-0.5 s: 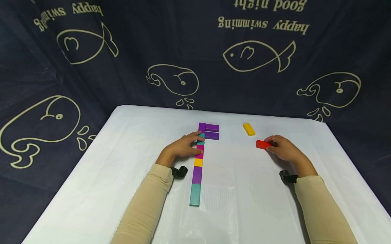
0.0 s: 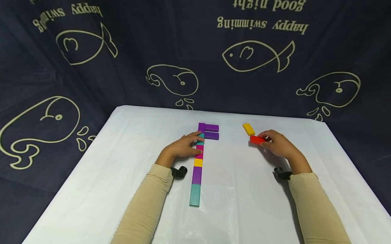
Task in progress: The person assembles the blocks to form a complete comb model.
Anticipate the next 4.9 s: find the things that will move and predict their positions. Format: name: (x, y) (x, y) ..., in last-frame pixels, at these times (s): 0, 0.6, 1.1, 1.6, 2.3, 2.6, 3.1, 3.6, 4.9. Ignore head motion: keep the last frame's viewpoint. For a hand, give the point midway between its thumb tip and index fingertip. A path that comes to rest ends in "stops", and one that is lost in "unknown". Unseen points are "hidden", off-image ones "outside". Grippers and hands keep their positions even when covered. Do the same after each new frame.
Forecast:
red rectangular block: (257, 140) (237, 138) (221, 141) (214, 143) stops
right hand: (261, 141) (240, 139) (224, 141) (216, 143) (213, 144) (213, 144) (213, 144) (216, 142) (251, 127)

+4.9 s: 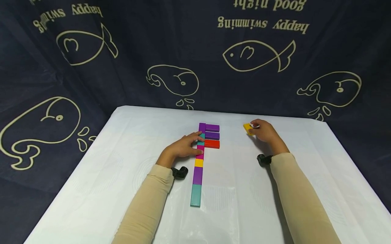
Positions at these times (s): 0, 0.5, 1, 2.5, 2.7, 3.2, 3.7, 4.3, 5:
yellow rectangular block: (249, 129) (249, 129) (248, 130) (241, 131) (237, 133) (225, 140) (217, 147) (212, 152) (211, 152)
right hand: (251, 127) (251, 128) (250, 129) (243, 131) (239, 134) (227, 142) (218, 148) (214, 153) (212, 154)

